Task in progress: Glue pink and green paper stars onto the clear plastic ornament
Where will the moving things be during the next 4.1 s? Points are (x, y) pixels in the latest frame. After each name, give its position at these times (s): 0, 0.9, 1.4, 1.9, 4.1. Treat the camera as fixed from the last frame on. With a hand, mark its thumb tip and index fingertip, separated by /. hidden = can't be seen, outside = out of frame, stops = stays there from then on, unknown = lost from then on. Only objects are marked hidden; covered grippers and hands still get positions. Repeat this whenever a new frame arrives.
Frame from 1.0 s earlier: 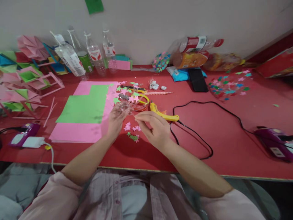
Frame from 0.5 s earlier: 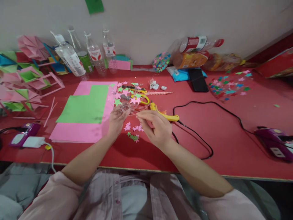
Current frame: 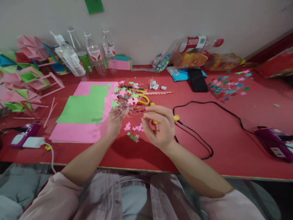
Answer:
right hand: (144, 117)/(144, 117) (138, 122)/(136, 119) (137, 121)/(133, 119) (138, 122)/(133, 122) (135, 123)/(131, 121)

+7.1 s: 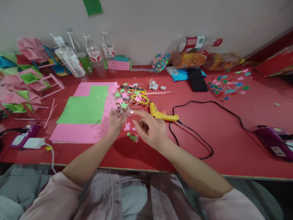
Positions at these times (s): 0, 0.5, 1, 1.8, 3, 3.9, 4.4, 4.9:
left hand: (130, 112)/(120, 107) (133, 112)/(124, 111) (131, 113)/(122, 112) (129, 111)/(119, 106) (131, 110)/(121, 108) stops
right hand: (135, 121)/(133, 115) (133, 121)/(129, 121) (134, 120)/(131, 118) (140, 123)/(140, 119) (132, 128)/(126, 124) (134, 128)/(128, 130) (134, 125)/(129, 123) (138, 121)/(135, 117)

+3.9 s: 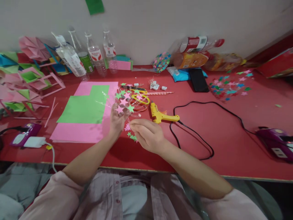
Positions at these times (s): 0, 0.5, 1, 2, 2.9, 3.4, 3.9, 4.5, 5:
left hand: (133, 110)/(124, 109) (132, 112)/(124, 109) (130, 110)/(124, 108) (129, 110)/(122, 104) (129, 113)/(125, 112) (130, 112)/(122, 106) (129, 111)/(121, 105) (129, 112)/(121, 105) (129, 111)/(125, 106)
right hand: (135, 128)/(129, 130) (136, 125)/(131, 124) (139, 121)/(137, 117) (135, 117)/(134, 112) (138, 118)/(134, 119) (136, 118)/(133, 116) (141, 118)/(140, 112) (141, 119)/(139, 113) (143, 117)/(142, 114)

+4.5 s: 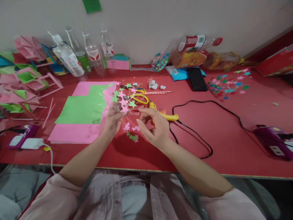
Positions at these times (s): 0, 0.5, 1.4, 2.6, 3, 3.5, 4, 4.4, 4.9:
clear plastic ornament with pink and green stars: (119, 103) (120, 103) (122, 103) (123, 103) (124, 104) (124, 103) (124, 103) (127, 106) (125, 103)
left hand: (127, 112)/(120, 105) (128, 111)/(123, 106) (130, 111)/(125, 106) (132, 112)/(126, 107) (132, 112)/(127, 108) (131, 112)/(126, 108) (132, 112)/(125, 108) (134, 115)/(126, 109) (132, 112)/(125, 108)
right hand: (139, 119)/(137, 112) (141, 117)/(141, 114) (134, 123)/(130, 121) (136, 121)/(132, 121) (137, 121)/(133, 121) (139, 122)/(139, 123) (136, 120)/(133, 122) (141, 118)/(137, 120) (137, 119)/(133, 116)

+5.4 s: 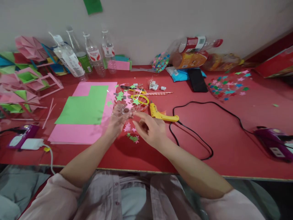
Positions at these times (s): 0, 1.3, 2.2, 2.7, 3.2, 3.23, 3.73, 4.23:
right hand: (135, 121)/(133, 116) (140, 123)/(140, 125) (133, 128)/(128, 127) (132, 127)/(127, 124) (132, 130)/(129, 132) (132, 131)/(129, 132) (133, 130)/(129, 131) (136, 125)/(132, 121)

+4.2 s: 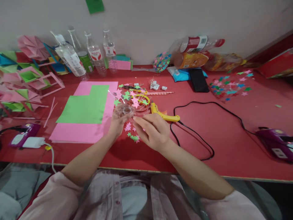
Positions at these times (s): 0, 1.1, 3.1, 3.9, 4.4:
right hand: (137, 124)/(133, 121) (141, 120)/(137, 119) (136, 120)/(131, 116) (136, 121)/(135, 115) (138, 119)/(135, 116)

